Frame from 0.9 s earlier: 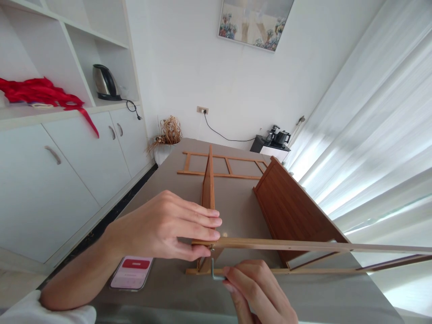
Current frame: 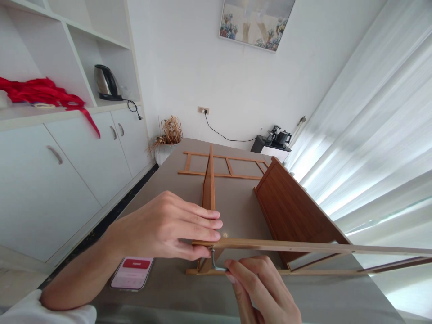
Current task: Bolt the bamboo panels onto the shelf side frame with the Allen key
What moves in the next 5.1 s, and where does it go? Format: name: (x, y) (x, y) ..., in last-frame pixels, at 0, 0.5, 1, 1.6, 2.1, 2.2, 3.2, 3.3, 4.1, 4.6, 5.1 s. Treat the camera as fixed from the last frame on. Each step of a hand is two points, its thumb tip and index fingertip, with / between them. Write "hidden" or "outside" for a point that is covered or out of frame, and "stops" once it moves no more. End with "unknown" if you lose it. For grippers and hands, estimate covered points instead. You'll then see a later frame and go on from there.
silver L-shaped Allen key: (216, 266) (216, 267) (216, 267) (216, 267) (216, 266) (216, 266) (211, 264) (203, 273) (215, 265) (215, 265) (203, 269)
left hand: (209, 247)/(220, 239) (209, 250)/(218, 245) (208, 252)/(217, 246) (205, 255)/(217, 245) (193, 230)/(216, 240) stops
right hand: (237, 271)/(228, 269) (235, 273)/(227, 269) (238, 271)/(228, 268) (239, 272)/(228, 268) (240, 271)/(229, 265) (239, 271)/(229, 266) (215, 279)/(208, 275) (212, 284)/(206, 279) (236, 272)/(224, 265) (233, 274)/(224, 266) (217, 280)/(210, 275)

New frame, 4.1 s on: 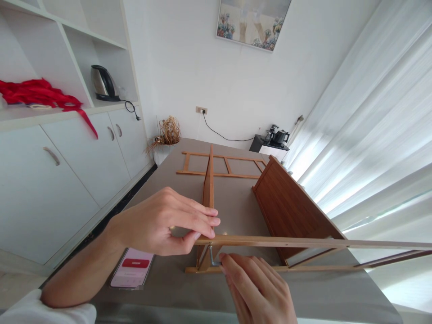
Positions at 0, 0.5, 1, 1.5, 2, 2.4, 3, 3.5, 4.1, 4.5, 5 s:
silver L-shaped Allen key: (213, 262) (213, 262) (201, 265) (211, 263) (212, 263) (212, 263) (211, 260) (208, 260) (206, 265) (211, 262) (211, 261)
right hand: (234, 268)/(221, 262) (231, 270)/(222, 262) (215, 276)/(208, 271) (228, 270)/(219, 263) (231, 273)/(221, 262) (232, 273)/(222, 262) (221, 271)/(215, 265) (211, 274)/(205, 272) (220, 273)/(212, 266) (230, 269)/(219, 261) (228, 272)/(218, 261)

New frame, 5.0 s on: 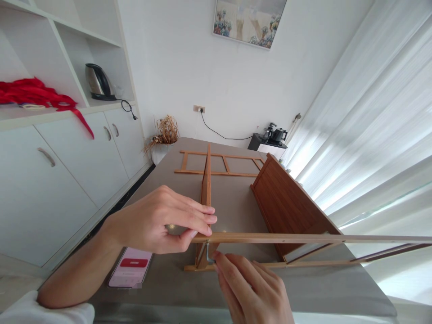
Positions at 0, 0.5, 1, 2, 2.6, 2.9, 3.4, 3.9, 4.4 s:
silver L-shaped Allen key: (209, 258) (204, 257) (202, 259) (208, 257) (207, 257) (205, 257) (201, 259) (202, 269) (210, 260)
right hand: (225, 268)/(215, 258) (203, 270)/(198, 270) (202, 273)/(195, 269) (225, 266)/(213, 259) (212, 266)/(207, 268) (203, 271)/(197, 268) (199, 273)/(195, 269) (219, 274)/(210, 266) (232, 267)/(220, 256)

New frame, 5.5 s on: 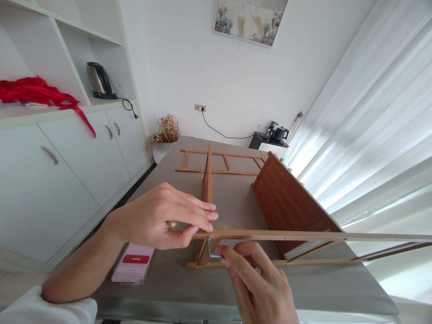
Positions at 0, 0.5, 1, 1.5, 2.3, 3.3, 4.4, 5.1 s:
silver L-shaped Allen key: (211, 256) (212, 256) (194, 259) (211, 253) (211, 255) (209, 253) (198, 256) (197, 258)
right hand: (234, 263)/(221, 254) (235, 260)/(222, 249) (201, 269)/(197, 264) (222, 263)/(214, 253) (226, 263)/(220, 255) (211, 264)/(204, 257) (189, 259)/(167, 264) (182, 260)/(164, 271)

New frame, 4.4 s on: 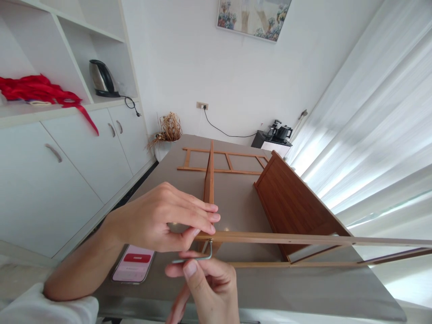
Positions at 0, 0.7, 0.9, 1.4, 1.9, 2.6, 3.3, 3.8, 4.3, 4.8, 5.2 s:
silver L-shaped Allen key: (200, 258) (199, 260) (195, 269) (212, 263) (217, 258) (209, 256) (200, 258) (210, 276) (219, 256) (216, 259) (215, 259)
right hand: (190, 262)/(168, 266) (183, 263)/(165, 273) (177, 273)/(169, 275) (236, 263)/(222, 253) (245, 260)/(228, 249) (202, 266)/(197, 264) (181, 259)/(167, 265) (222, 272)/(209, 265) (239, 259)/(226, 248) (245, 261)/(229, 249) (247, 262)/(230, 248)

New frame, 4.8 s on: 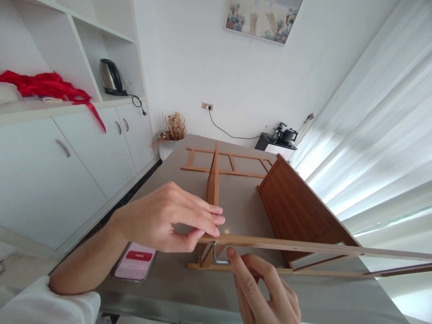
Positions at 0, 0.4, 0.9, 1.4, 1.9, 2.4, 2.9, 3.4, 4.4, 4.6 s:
silver L-shaped Allen key: (219, 262) (219, 262) (217, 261) (210, 259) (209, 259) (203, 273) (216, 260) (218, 261) stops
right hand: (249, 265)/(233, 252) (251, 266)/(234, 252) (227, 271)/(220, 262) (196, 263)/(191, 266) (189, 263)/(182, 272) (202, 277)/(193, 269) (232, 268)/(222, 254) (237, 269)/(225, 258) stops

